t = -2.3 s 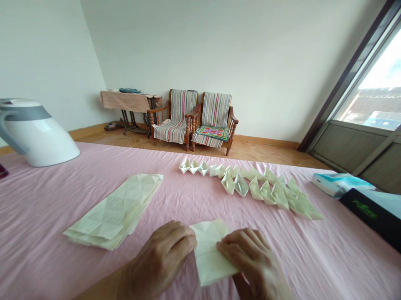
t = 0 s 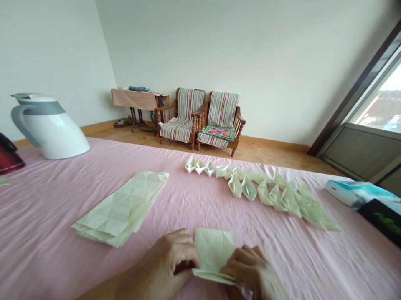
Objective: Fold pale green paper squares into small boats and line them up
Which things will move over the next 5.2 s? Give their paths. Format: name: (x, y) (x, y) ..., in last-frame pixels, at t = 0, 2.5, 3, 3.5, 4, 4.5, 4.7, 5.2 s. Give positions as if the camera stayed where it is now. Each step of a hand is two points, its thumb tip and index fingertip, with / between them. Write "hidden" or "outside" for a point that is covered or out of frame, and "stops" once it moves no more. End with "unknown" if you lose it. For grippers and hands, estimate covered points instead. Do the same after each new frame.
left hand: (196, 266)/(199, 282) (197, 249)/(201, 259) (194, 248)/(201, 258) (195, 247)/(202, 257) (196, 248)/(203, 259) (200, 252)/(203, 254) stops

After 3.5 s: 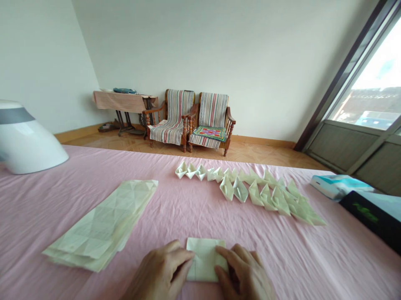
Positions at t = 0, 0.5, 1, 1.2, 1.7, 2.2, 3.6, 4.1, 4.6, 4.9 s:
pale green folded paper: (206, 259) (206, 260) (207, 260) (207, 260) (206, 261) (206, 261) (208, 262) (207, 262) (210, 269) (213, 269)
left hand: (187, 260)/(195, 269) (188, 261)/(195, 273) (192, 265)/(195, 268) (192, 264)/(195, 266) (192, 262)/(195, 266) (192, 258)/(194, 264) (175, 274)/(195, 262) (182, 257)/(190, 254) outside/(205, 292) (196, 293)/outside
right hand: (217, 265)/(215, 252) (218, 266)/(214, 247) (219, 288)/(205, 275) outside/(197, 281) outside/(184, 279) outside/(187, 284) unknown

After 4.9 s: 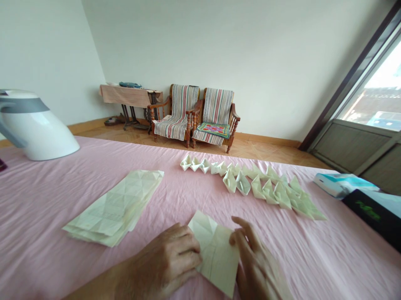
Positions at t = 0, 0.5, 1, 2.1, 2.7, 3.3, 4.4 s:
pale green folded paper: (215, 250) (215, 244) (215, 242) (213, 238) (213, 238) (213, 237) (216, 236)
left hand: (200, 268)/(202, 275) (201, 271)/(206, 280) (202, 277)/(213, 278) (204, 277)/(215, 285) (204, 278)/(220, 285) (207, 274)/(225, 276) (209, 282)/(225, 282)
right hand: (246, 251)/(231, 240) (230, 249)/(225, 261) (233, 254)/(227, 260) (226, 239)/(228, 247) (225, 239)/(228, 246) (226, 238)/(229, 243) (224, 277)/(221, 254)

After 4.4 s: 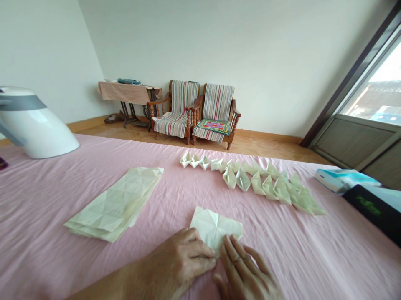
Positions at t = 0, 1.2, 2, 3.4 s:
left hand: (208, 276)/(224, 275) (194, 264)/(216, 260) (204, 244)/(207, 253) (211, 246)/(201, 240)
right hand: (223, 271)/(220, 249) (226, 268)/(216, 248) (230, 271)/(213, 260) (230, 275)/(217, 269)

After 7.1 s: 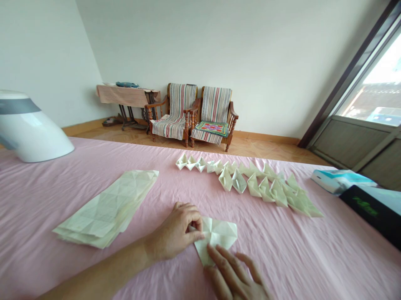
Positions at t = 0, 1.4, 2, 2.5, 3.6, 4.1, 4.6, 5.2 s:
left hand: (204, 237)/(198, 236) (203, 236)/(197, 234) (203, 236)/(197, 235) (201, 229)/(203, 227) (192, 267)/(203, 236) (196, 260)/(214, 250) (197, 285)/(218, 265) (193, 289)/(214, 271)
right hand: (218, 282)/(209, 271) (219, 272)/(211, 270) (217, 276)/(212, 268) (216, 274)/(210, 267) (214, 278)/(210, 268) (216, 279)/(207, 266) (230, 276)/(211, 271) (217, 260)/(211, 232)

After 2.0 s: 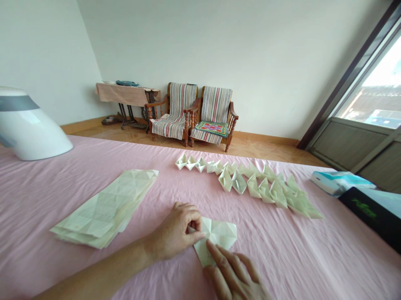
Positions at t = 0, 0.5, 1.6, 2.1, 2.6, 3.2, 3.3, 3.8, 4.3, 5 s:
left hand: (203, 237)/(197, 236) (200, 230)/(202, 228) (191, 268)/(202, 237) (195, 261)/(214, 251) (196, 287)/(218, 266) (192, 291)/(214, 272) (192, 294)/(216, 270) (195, 294)/(218, 269) (210, 274)/(219, 272) (202, 244)/(207, 221)
right hand: (216, 277)/(211, 269) (215, 275)/(210, 268) (213, 280)/(210, 269) (215, 280)/(207, 267) (229, 277)/(210, 273) (217, 261)/(211, 233) (219, 257)/(211, 231) (222, 269)/(210, 257) (233, 244)/(230, 223) (229, 236)/(223, 234)

